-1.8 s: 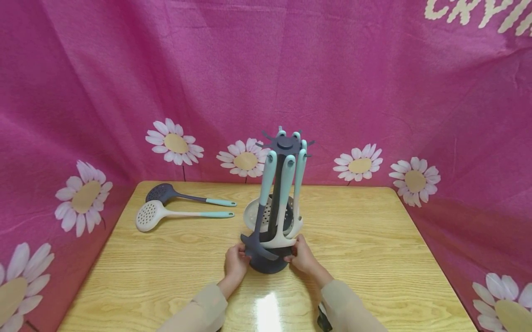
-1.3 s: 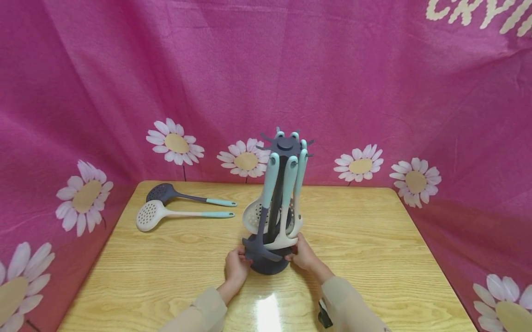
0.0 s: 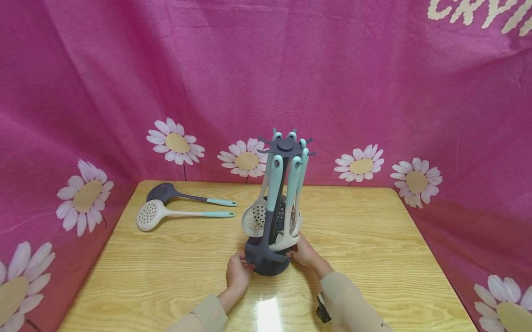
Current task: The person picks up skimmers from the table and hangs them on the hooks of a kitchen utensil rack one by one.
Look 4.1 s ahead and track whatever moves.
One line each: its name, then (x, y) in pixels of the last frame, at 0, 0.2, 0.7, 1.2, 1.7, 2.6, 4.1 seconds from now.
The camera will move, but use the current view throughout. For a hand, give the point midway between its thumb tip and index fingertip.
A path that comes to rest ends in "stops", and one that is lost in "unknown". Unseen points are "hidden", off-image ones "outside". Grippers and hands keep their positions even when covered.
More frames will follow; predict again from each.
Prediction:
left hand: (255, 258) (254, 258) (245, 250) (232, 218) (226, 208) (211, 212) (212, 215)
right hand: (288, 238) (289, 238) (306, 230) (336, 174) (330, 154) (316, 155) (316, 156)

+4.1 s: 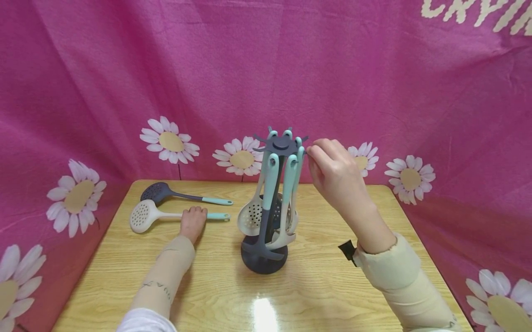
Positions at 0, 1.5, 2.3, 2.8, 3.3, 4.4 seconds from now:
white skimmer with mint handle: (176, 216) (193, 191) (206, 188) (217, 192) (224, 195) (242, 201)
left hand: (208, 214) (213, 182) (224, 179) (233, 183) (238, 187) (255, 189)

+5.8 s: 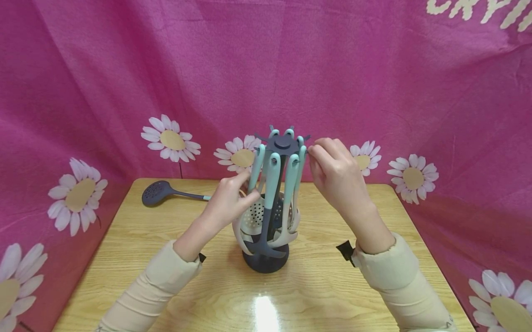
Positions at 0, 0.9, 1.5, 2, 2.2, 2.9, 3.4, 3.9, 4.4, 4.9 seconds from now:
left hand: (262, 182) (234, 171) (224, 186) (222, 195) (223, 196) (226, 198) (226, 201) (226, 202) stops

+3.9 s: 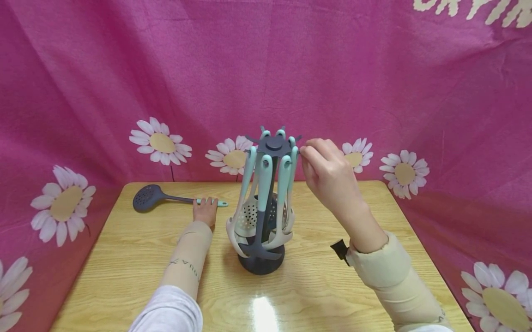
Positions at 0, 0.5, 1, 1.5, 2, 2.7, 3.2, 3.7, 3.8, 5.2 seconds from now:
dark gray skimmer with mint handle: (179, 199) (178, 202) (177, 206) (176, 205) (177, 199) (184, 194) (194, 189) (202, 184) (206, 182) (227, 178)
left hand: (220, 204) (220, 206) (219, 208) (217, 206) (219, 200) (221, 187) (229, 172) (230, 161) (230, 158) (251, 153)

